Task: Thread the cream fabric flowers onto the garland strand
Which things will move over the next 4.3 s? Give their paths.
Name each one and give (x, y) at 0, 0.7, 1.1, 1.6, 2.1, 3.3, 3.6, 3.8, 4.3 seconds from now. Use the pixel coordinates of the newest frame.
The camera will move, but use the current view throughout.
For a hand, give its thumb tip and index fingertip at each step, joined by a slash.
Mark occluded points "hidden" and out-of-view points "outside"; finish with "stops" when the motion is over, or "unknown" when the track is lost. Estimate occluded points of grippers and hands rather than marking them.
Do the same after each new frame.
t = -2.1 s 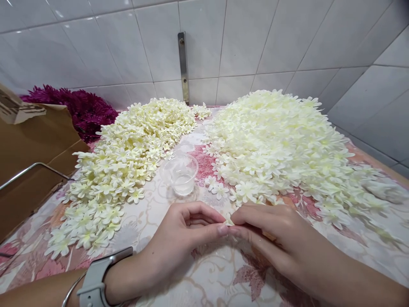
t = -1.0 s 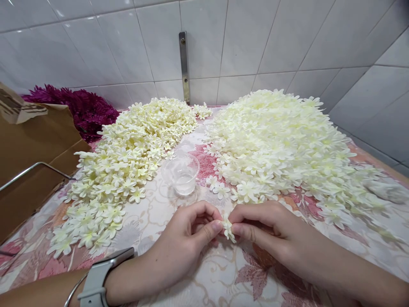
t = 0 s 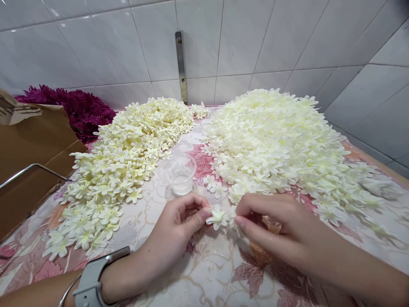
small stack of cream fabric flowers: (217, 217) (226, 226) (225, 227) (217, 219) (213, 219) (228, 229) (229, 218) (231, 223) (226, 220)
single cream fabric flower: hidden hidden hidden (234, 205) (255, 201) hidden hidden hidden hidden
left hand: (225, 208)/(214, 219) (230, 221)/(229, 229) (234, 217)/(222, 227) (218, 207)/(211, 219) (212, 205)/(206, 218) (227, 221)/(226, 231) (226, 219)/(218, 217) (230, 229)/(231, 229) (224, 221)/(226, 225)
right hand: (239, 215)/(249, 236) (229, 221)/(244, 246) (226, 226)/(242, 253) (238, 206)/(254, 222) (262, 186)/(282, 205) (226, 230)/(223, 227) (230, 226)/(245, 241) (231, 240)/(249, 250) (226, 227)/(228, 236)

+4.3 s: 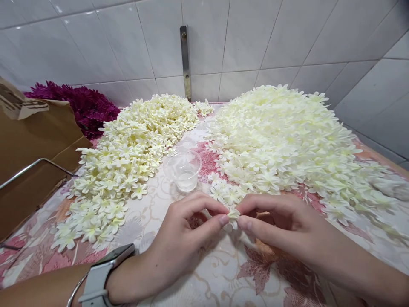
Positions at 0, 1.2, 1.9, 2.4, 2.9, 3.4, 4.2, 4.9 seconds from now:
small stack of cream fabric flowers: (233, 217) (234, 216) (235, 232) (241, 229) hidden hidden hidden hidden
left hand: (230, 218)/(232, 221) (229, 219)/(228, 225) (235, 227)/(232, 236) (235, 226)/(229, 240) (254, 142)/(244, 154) (158, 140)/(158, 145) (114, 159)/(119, 156) (232, 226)/(220, 204)
right hand: (233, 223)/(234, 233) (234, 223)/(247, 235) (234, 239)/(244, 244) (245, 226)/(257, 233) (307, 148)/(300, 150) (295, 161)/(287, 171) unknown

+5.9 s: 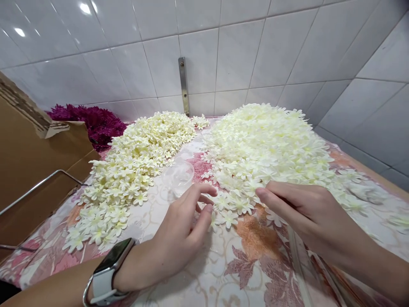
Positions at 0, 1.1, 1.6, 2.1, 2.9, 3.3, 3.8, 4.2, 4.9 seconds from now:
small stack of cream fabric flowers: hidden (257, 199) (231, 224) (224, 215) (226, 219) (248, 205) (229, 218) (192, 175) (232, 234)
left hand: (210, 206)/(219, 197) (211, 213)/(221, 210) (240, 224)/(242, 220) (227, 208)/(224, 214) (222, 220)/(224, 202) (219, 213)/(226, 209) (236, 225)/(235, 241) (193, 181)/(195, 185) (242, 243)/(239, 251)
right hand: (257, 191)/(285, 217) (254, 197)/(245, 203) (230, 226)/(217, 204) (246, 223)/(224, 213) (241, 228)/(226, 225) (246, 204)/(266, 228) (234, 224)/(236, 232) (211, 211)/(201, 201) (234, 172)/(235, 176)

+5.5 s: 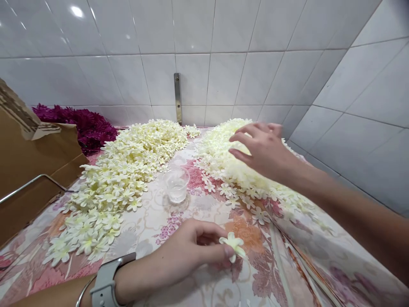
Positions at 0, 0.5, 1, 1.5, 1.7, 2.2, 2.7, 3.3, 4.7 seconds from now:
small stack of cream fabric flowers: (233, 246) (229, 239) (230, 239) (231, 239) (229, 235) (218, 219) (218, 220) (222, 230) (216, 220)
large heap of cream fabric flowers: (244, 159) (247, 151) (251, 147) (243, 153) (246, 156) (252, 156) stops
left hand: (242, 253)/(241, 260) (239, 243)/(230, 245) unknown
right hand: (227, 154)/(223, 155) (227, 196)/(222, 173) (229, 162)/(228, 154) (235, 127)/(236, 119) (237, 118)/(238, 112) (221, 225)/(226, 231) (228, 211)/(230, 220) (225, 224)/(236, 242) (234, 205)/(234, 213)

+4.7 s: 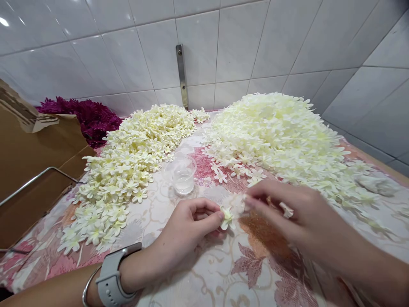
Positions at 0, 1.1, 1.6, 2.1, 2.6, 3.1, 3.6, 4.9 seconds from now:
single cream fabric flower: hidden hidden hidden (244, 171) (241, 170) (257, 163) (259, 168) hidden
left hand: (235, 215)/(226, 219) (233, 222)/(226, 223) (246, 221)/(227, 222) (238, 220)/(226, 224) (241, 219)/(227, 221) (243, 221)/(228, 223) (244, 220)/(228, 221) (241, 221)/(238, 223)
right hand: (249, 199)/(249, 209) (243, 227)/(228, 237) unknown

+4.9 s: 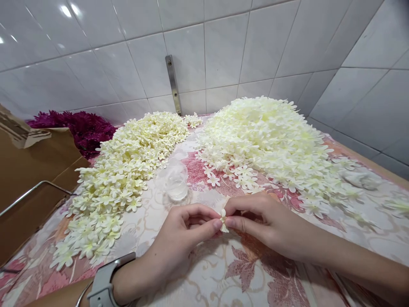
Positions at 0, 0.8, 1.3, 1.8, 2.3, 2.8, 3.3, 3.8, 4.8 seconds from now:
small stack of cream fabric flowers: (223, 221) (225, 219) (223, 220) (217, 213) (220, 217) (222, 221) (216, 210) (221, 216) (221, 214)
left hand: (231, 224)/(228, 227) (226, 226)/(226, 228) (223, 223)/(225, 225) (221, 211)/(215, 215) (223, 222)/(219, 223) (226, 227)/(223, 230) (218, 211)/(217, 213) (224, 222)/(223, 221) (219, 213)/(221, 218)
right hand: (224, 219)/(233, 235) (219, 219)/(236, 235) (224, 217)/(232, 235) (227, 204)/(230, 219) (220, 221)/(227, 232) (219, 231)/(244, 241) (229, 201)/(238, 217) (228, 219)/(224, 237) (228, 213)/(238, 234)

